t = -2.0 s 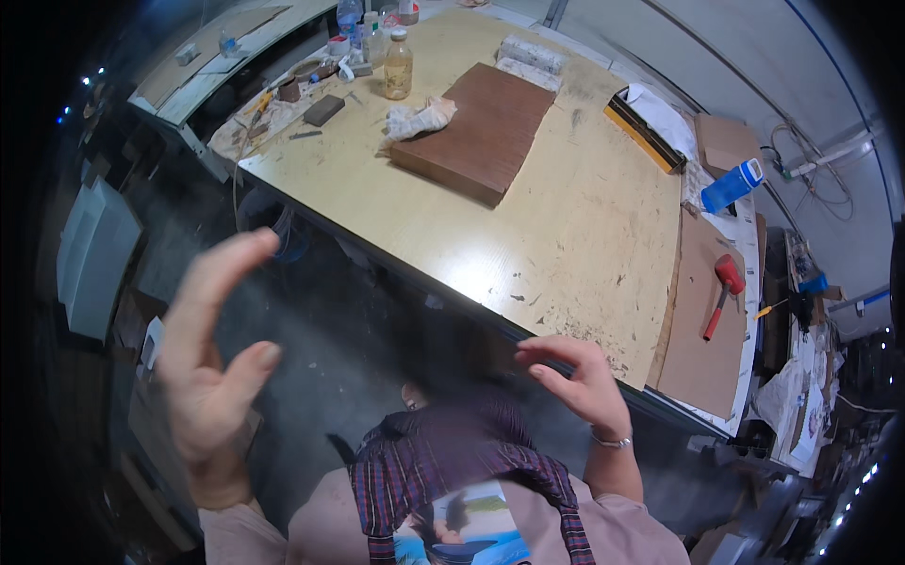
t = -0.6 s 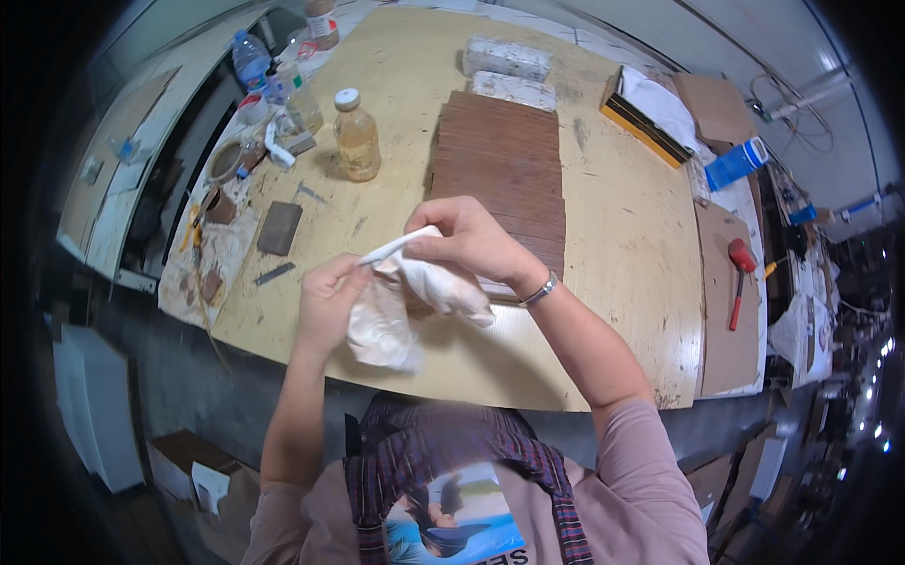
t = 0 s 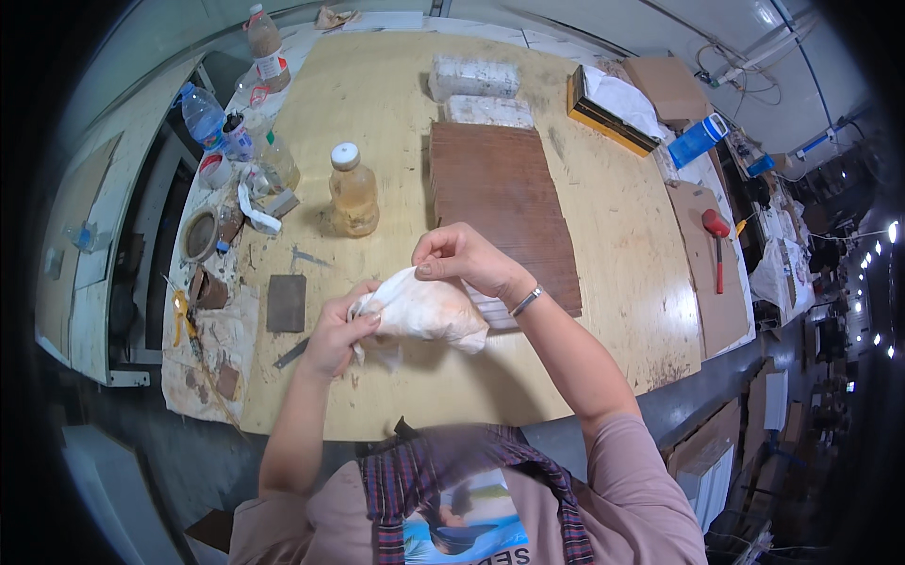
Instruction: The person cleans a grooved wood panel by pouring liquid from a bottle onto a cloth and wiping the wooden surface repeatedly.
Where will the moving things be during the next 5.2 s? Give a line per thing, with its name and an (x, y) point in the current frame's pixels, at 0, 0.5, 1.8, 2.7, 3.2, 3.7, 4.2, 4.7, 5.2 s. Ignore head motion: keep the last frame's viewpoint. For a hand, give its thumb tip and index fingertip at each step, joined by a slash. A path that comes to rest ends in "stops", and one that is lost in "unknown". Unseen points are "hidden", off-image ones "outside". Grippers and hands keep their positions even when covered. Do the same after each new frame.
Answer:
stained white cloth: (421, 311) (365, 284) (347, 273) (328, 288) (411, 264) (507, 269) (532, 261) (414, 230) (480, 202)
white-capped bottle of amber liquid: (352, 194) (357, 186) (431, 190) (348, 191) (347, 200) stops
left hand: (384, 322)/(391, 299) (330, 277)/(339, 258) (312, 255)/(337, 244) (300, 286)/(324, 270) (400, 265)/(412, 259) (498, 331)/(512, 300) (527, 318)/(544, 291) (434, 214)/(435, 215) (485, 240)/(489, 209)
right hand: (417, 273)/(416, 271) (350, 215)/(366, 157) (408, 212)/(397, 203) (335, 221)/(347, 168) (557, 324)/(590, 261) (536, 320)/(554, 275) (528, 322)/(550, 272) (563, 268)/(577, 235) (517, 238)/(529, 210)

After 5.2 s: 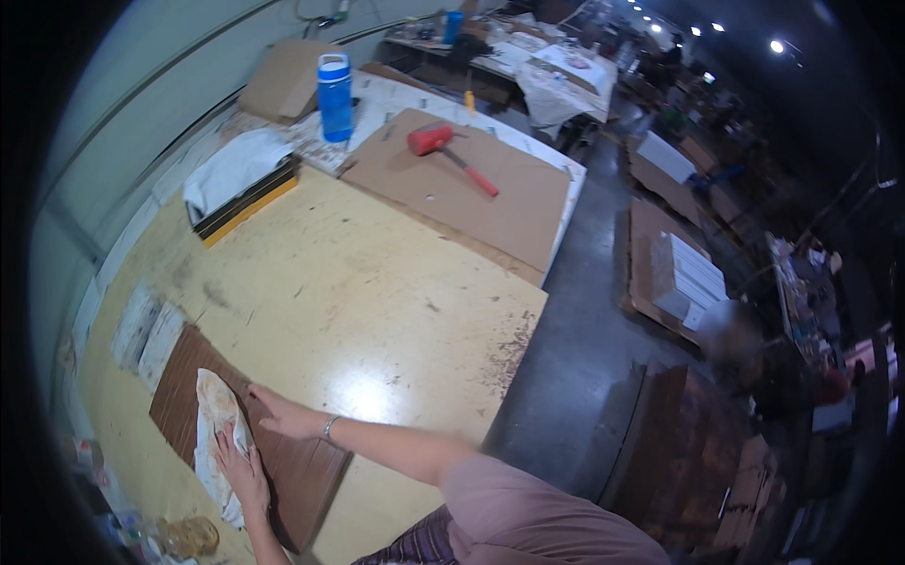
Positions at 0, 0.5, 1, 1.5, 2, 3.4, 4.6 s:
stained white cloth: (219, 431) (233, 421) (235, 453) (201, 492) (184, 424) (157, 396) (183, 360)
left hand: (252, 450)/(229, 427) (262, 444)/(244, 417) (264, 464)/(254, 444) (207, 490)/(213, 481) (210, 424)/(211, 420) (194, 367)/(192, 348) (205, 369)/(201, 346)
right hand: (264, 423)/(251, 384) (261, 423)/(245, 386) (283, 434)/(267, 399) (250, 393)/(246, 360) (224, 376)/(209, 343) (234, 375)/(234, 348) (238, 369)/(237, 349)

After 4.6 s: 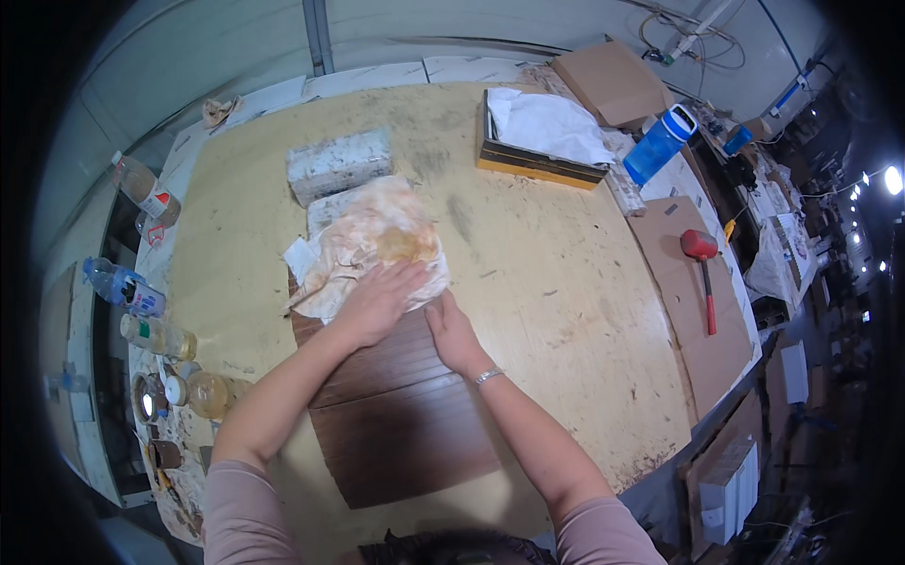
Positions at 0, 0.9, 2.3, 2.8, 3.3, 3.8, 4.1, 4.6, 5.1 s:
stained white cloth: (371, 247) (327, 352) (253, 499) (257, 473) (263, 466) (259, 471) (247, 471) (262, 431) (333, 408)
white-capped bottle of amber liquid: (209, 394) (209, 394) (211, 393) (197, 409) (241, 374) (229, 382) (197, 393) (207, 391) (207, 391)
left hand: (390, 275)/(403, 251) (297, 393)/(323, 385) (218, 507)/(221, 488) (227, 473)/(228, 452) (235, 461)/(237, 442) (231, 471)/(233, 450) (219, 480)/(222, 458) (286, 443)/(288, 422) (388, 439)/(394, 408)
right hand: (431, 306)/(437, 284) (403, 309)/(412, 280) (219, 397)/(218, 352) (207, 408)/(200, 398) (251, 423)/(251, 416) (225, 416)/(224, 407) (195, 400)/(191, 373) (441, 439)/(453, 363) (449, 461)/(478, 391)

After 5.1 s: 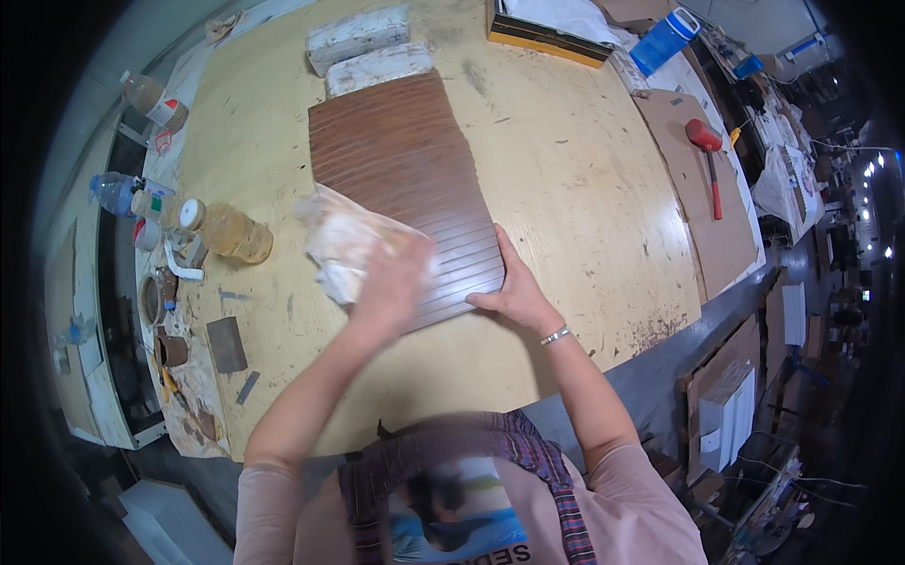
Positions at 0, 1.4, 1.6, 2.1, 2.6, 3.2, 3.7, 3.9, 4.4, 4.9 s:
stained white cloth: (353, 243) (373, 160) (277, 145) (266, 143) (308, 132) (341, 140) stops
left hand: (409, 274)/(417, 238) (462, 169)/(464, 164) (357, 96)/(355, 89) (313, 119)/(326, 125) (378, 122)/(369, 105) (309, 307)/(307, 295) (314, 398)/(311, 385) (274, 421)/(274, 409) (180, 370)/(180, 369) (154, 369)/(153, 366)
right hand: (470, 299)/(499, 227) (468, 304)/(494, 235) (472, 296)/(499, 231) (437, 99)/(448, 83) (448, 105)/(452, 69) (425, 260)/(403, 209) (395, 293)/(367, 251) (396, 288)/(369, 247) (400, 297)/(376, 253) (394, 308)/(377, 258)

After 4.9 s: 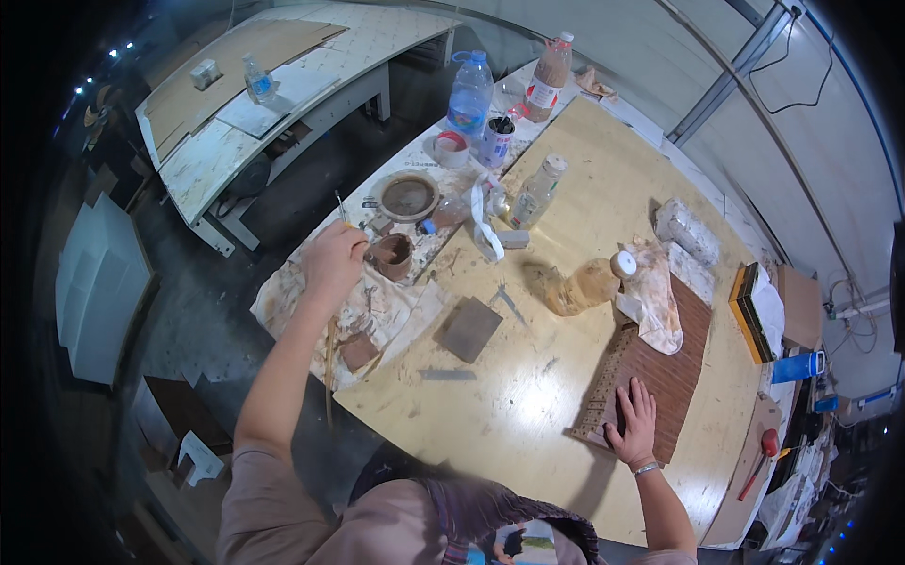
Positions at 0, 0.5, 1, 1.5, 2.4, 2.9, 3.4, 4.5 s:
stained white cloth: (652, 297) (652, 297) (652, 297) (652, 297) (652, 297) (652, 297) (655, 299) (581, 383)
left hand: (365, 246)/(366, 243) (382, 244)/(382, 244) (386, 244)/(385, 244) (385, 244)/(384, 243) (495, 303)/(500, 294) (601, 350)/(603, 338) (644, 316)/(637, 305) (570, 412)/(581, 407)
right hand: (605, 425)/(620, 389) (606, 428)/(622, 393) (606, 428)/(623, 394) (605, 429)/(623, 394) (602, 426)/(618, 390) (600, 423)/(616, 388) (622, 465)/(656, 418) (628, 459)/(656, 422)

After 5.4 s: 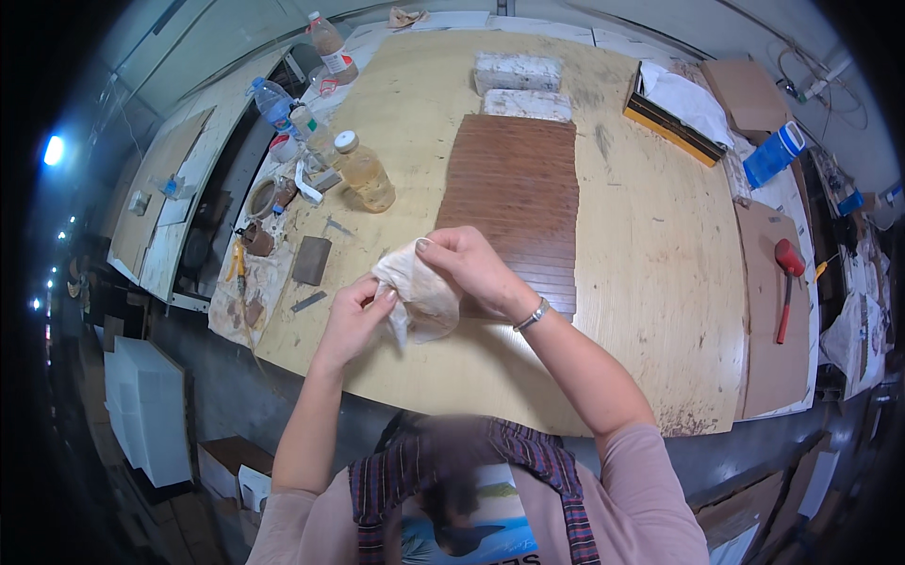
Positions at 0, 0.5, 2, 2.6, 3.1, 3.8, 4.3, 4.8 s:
stained white cloth: (419, 292) (416, 302) (376, 259) (369, 263) (379, 257) (446, 280) (394, 279) (415, 275)
white-capped bottle of amber liquid: (363, 174) (363, 174) (384, 179) (384, 170) (386, 171) (381, 179) stops
left hand: (393, 297)/(398, 287) (395, 303)/(407, 290) (333, 241)/(345, 229) (329, 252)/(343, 239) (353, 243)/(364, 236) (504, 309)/(520, 282) (435, 281)/(444, 259) (446, 285)/(454, 266)
right hand: (420, 244)/(430, 272) (439, 251)/(430, 267) (392, 194)/(367, 191) (393, 187)/(371, 184) (394, 190)/(395, 151) (537, 334)/(538, 261) (531, 331)/(541, 265) (533, 328)/(546, 265)

